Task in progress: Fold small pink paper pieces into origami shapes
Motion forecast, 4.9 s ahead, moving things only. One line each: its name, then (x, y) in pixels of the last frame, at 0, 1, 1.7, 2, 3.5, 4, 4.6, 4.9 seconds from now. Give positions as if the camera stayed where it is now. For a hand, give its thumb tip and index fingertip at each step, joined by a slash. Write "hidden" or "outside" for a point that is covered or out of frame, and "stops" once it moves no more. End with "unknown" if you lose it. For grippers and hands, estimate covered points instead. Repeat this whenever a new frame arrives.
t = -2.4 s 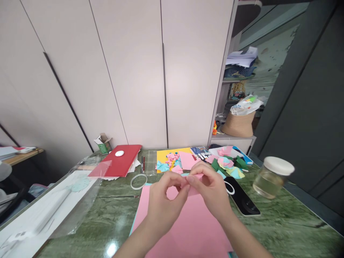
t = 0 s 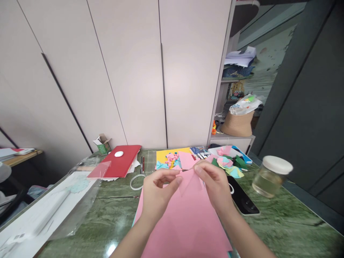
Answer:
small folded pink paper: (188, 181) (186, 174) (184, 172) (185, 171) (192, 168) (193, 169) (191, 169) (190, 169)
left hand: (180, 178)/(180, 174) (177, 173)/(173, 174) (173, 172)/(176, 175) (174, 171)/(177, 169) (180, 180)/(179, 158) (186, 179)/(180, 163) (185, 180)/(179, 164) (185, 179)/(179, 166)
right hand: (195, 167)/(197, 178) (180, 178)/(181, 186) (176, 182)/(180, 185) (176, 182)/(172, 173) (190, 168)/(190, 173) (191, 168)/(197, 177) (190, 169)/(191, 177) (190, 170)/(189, 174)

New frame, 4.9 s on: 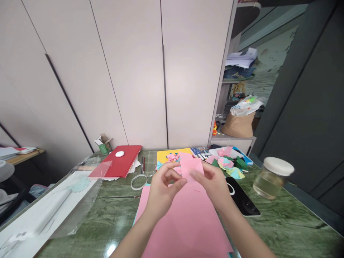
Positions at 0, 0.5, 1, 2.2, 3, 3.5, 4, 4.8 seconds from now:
small folded pink paper: (191, 170) (185, 175) (187, 180) (184, 176) (191, 177) (184, 174) stops
left hand: (186, 179)/(180, 167) (188, 179)/(184, 170) (190, 182)/(186, 175) (187, 177)/(181, 164) (185, 186)/(183, 161) (180, 173)/(182, 163) (181, 177)/(184, 167) (183, 177)/(184, 171)
right hand: (191, 170)/(190, 175) (187, 173)/(190, 180) (191, 168)/(194, 174) (194, 165)/(191, 175) (186, 171)/(192, 177) (191, 176)/(190, 164) (194, 182)/(191, 185) (188, 173)/(191, 175)

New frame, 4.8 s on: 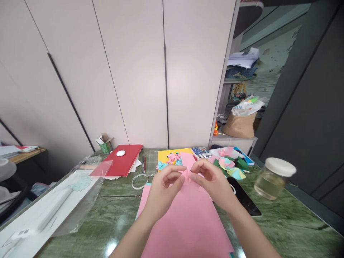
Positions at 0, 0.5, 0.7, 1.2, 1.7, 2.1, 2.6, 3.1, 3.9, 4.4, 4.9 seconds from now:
small folded pink paper: (187, 176) (185, 178) (185, 178) (188, 180) (187, 182) (189, 183) (188, 184) (189, 186) (188, 185) (185, 179) (186, 179)
left hand: (185, 177)/(186, 171) (190, 180)/(187, 171) (190, 179)/(187, 171) (187, 177)/(188, 173) (184, 176)/(184, 172) (185, 177)/(185, 170) (186, 177)/(185, 173) (186, 176)/(185, 172) (186, 176)/(186, 174) (180, 171)/(179, 176) (179, 171)/(179, 176)
right hand: (190, 173)/(194, 175) (191, 174)/(191, 178) (191, 173)/(191, 177) (191, 174)/(192, 179) (189, 173)/(190, 178) (189, 172)/(188, 179) (188, 172)/(189, 181) (189, 172)/(192, 182) stops

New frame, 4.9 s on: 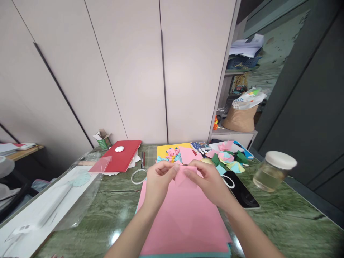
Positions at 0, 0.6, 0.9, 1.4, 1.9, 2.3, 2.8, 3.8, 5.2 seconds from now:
small folded pink paper: (184, 174) (183, 173) (183, 173) (186, 176) (186, 179) (186, 179) (186, 179) (184, 180) (185, 156)
right hand: (185, 169)/(190, 179) (184, 173)/(192, 181) (184, 172)/(191, 179) (185, 171)/(192, 179) (187, 171)/(195, 180) (186, 171)/(194, 181) (185, 174)/(198, 182) (185, 174)/(200, 184) (198, 165)/(199, 161)

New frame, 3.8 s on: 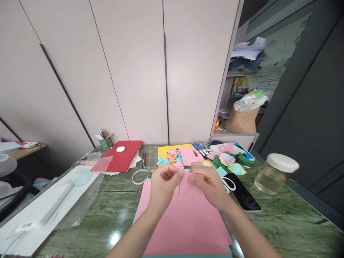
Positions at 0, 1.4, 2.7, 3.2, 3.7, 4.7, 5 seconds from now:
small folded pink paper: (187, 181) (188, 157) (189, 176) (187, 173) (185, 173) (180, 168) (179, 165)
left hand: (182, 172)/(181, 178) (184, 170)/(183, 176) (186, 182)/(194, 175) (184, 177)/(193, 170) (183, 178)/(188, 183) (179, 171)/(181, 181) (178, 168)/(182, 177)
right hand: (188, 174)/(202, 185) (200, 166)/(202, 162) (197, 176)/(195, 181) (192, 174)/(192, 180) (193, 175)/(193, 180) (190, 183)/(181, 181) (195, 180)/(180, 175)

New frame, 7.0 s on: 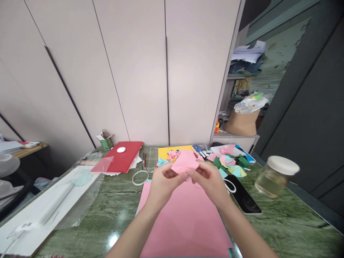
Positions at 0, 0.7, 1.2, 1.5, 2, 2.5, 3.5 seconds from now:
right hand: (188, 169)/(192, 176) (189, 169)/(189, 175) (190, 169)/(192, 177) (190, 170)/(192, 176) (190, 171)/(192, 178) (189, 170)/(195, 180) (187, 176)/(185, 184)

